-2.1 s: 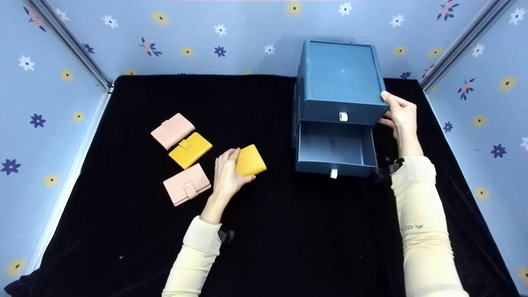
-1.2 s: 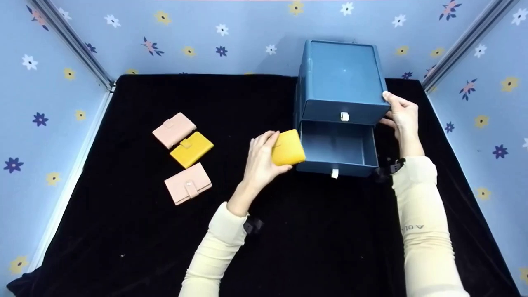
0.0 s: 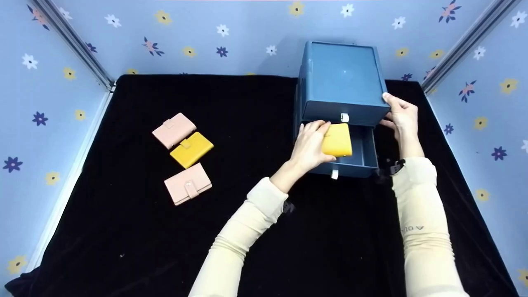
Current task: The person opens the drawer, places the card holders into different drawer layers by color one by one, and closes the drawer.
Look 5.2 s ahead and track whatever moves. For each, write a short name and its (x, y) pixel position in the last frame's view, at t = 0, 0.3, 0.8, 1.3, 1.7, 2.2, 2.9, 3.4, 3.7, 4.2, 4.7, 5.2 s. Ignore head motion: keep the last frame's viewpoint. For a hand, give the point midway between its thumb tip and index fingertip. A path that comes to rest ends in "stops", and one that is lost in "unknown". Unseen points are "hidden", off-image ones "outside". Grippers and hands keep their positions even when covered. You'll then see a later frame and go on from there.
yellow card holder: (332, 140) (338, 141) (330, 152) stops
left hand: (326, 137) (331, 138) (329, 133) (316, 127) (295, 127) (263, 131) (222, 135) (201, 137) (195, 141) (194, 141) (194, 141) (196, 136)

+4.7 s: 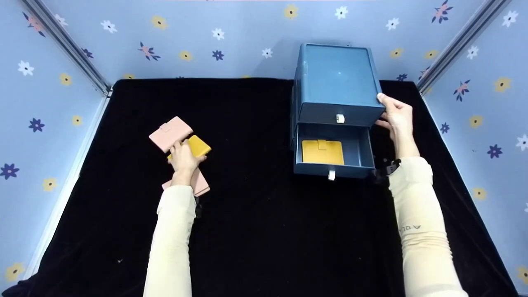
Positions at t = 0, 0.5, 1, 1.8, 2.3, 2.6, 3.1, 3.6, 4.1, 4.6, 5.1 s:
yellow card holder: (191, 152) (193, 147) (203, 143) (231, 142) (257, 143) (272, 142) (298, 141) (320, 142) (324, 149) (317, 145) (317, 145)
left hand: (191, 144) (193, 140) (203, 137) (231, 138) (257, 139) (272, 139) (299, 138) (321, 138) (328, 139) (331, 141) (331, 155)

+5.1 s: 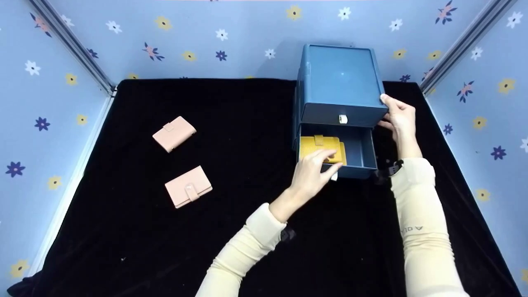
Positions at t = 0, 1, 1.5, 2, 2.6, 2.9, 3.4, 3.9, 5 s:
blue drawer with white tab: (336, 171) (335, 171) (336, 171) (336, 163) (335, 146) (335, 138) (335, 131) stops
left hand: (333, 155) (328, 176) (328, 174) (328, 166) (328, 148) (327, 142) (327, 135) (327, 139) (321, 149)

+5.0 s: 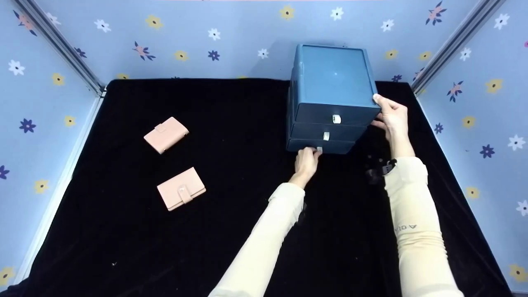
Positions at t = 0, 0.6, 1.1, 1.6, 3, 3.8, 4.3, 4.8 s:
blue drawer with white tab: (321, 147) (321, 154) (322, 166) (324, 180) (325, 190) stops
left hand: (315, 149) (314, 155) (315, 169) (316, 183) (309, 199) (273, 191) (241, 183) (207, 178)

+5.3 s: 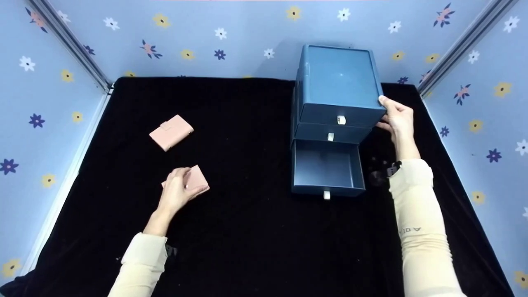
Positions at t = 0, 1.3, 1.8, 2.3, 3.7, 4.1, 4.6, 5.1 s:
pink card holder with snap strap: (186, 185) (186, 184) (191, 181) (206, 174) (269, 159) (290, 157) (313, 158) (329, 162)
left hand: (192, 173) (189, 177) (193, 174) (208, 168) (270, 154) (291, 152) (314, 154) (327, 157)

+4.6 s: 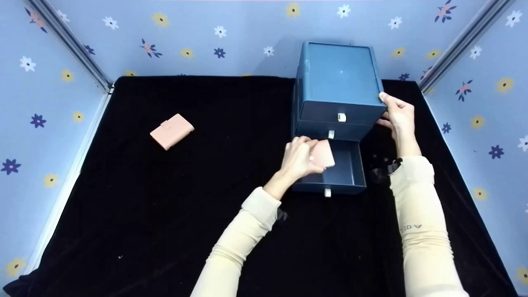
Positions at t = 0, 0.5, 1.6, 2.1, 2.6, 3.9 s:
pink card holder with snap strap: (314, 156) (329, 160) (319, 165) stops
left hand: (314, 151) (328, 155) (310, 146) (280, 140) (245, 133) (174, 121)

